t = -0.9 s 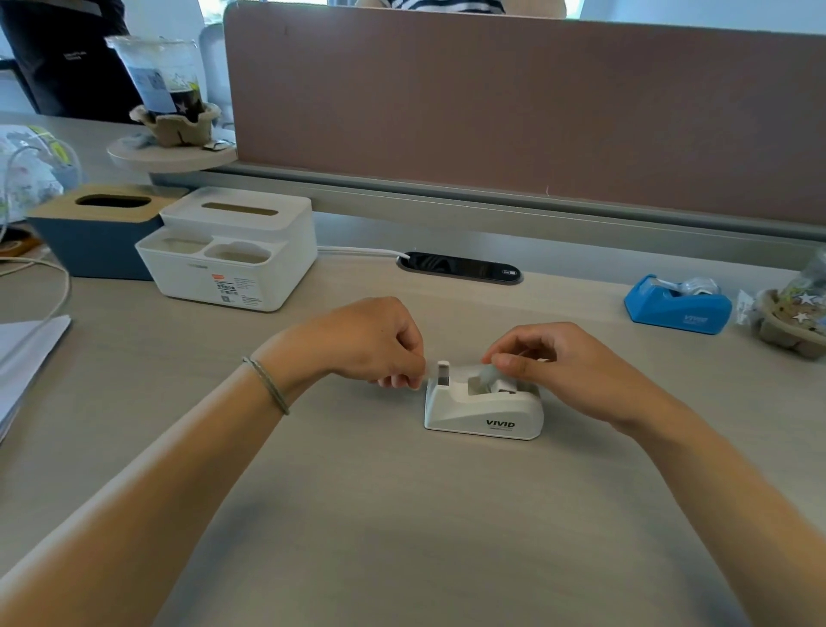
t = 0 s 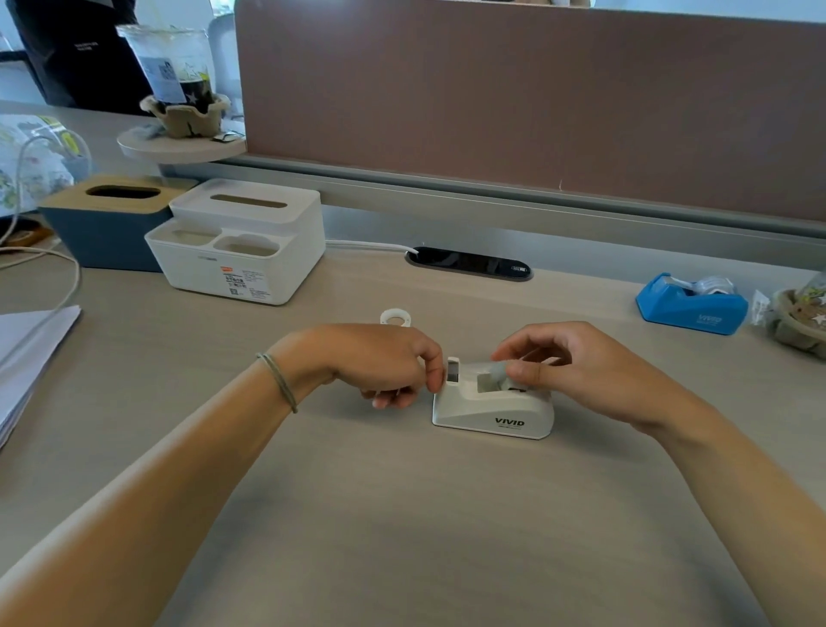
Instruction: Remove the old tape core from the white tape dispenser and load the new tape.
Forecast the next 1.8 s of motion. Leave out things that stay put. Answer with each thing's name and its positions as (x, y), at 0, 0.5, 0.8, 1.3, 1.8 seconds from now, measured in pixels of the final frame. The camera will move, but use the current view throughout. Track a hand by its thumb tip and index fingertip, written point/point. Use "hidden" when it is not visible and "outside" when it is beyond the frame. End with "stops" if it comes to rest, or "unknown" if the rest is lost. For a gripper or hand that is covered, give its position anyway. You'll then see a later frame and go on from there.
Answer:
white tape dispenser: (492, 401) (494, 394) (546, 331) (606, 286) (607, 292)
left hand: (406, 377)/(428, 392) (464, 410)/(459, 369) (515, 337)/(511, 307) (581, 284)/(578, 265) (589, 290)/(567, 260)
right hand: (502, 367)/(493, 360) (518, 423)/(503, 366) (563, 352)/(562, 300) (622, 299)/(632, 264) (628, 297)/(637, 254)

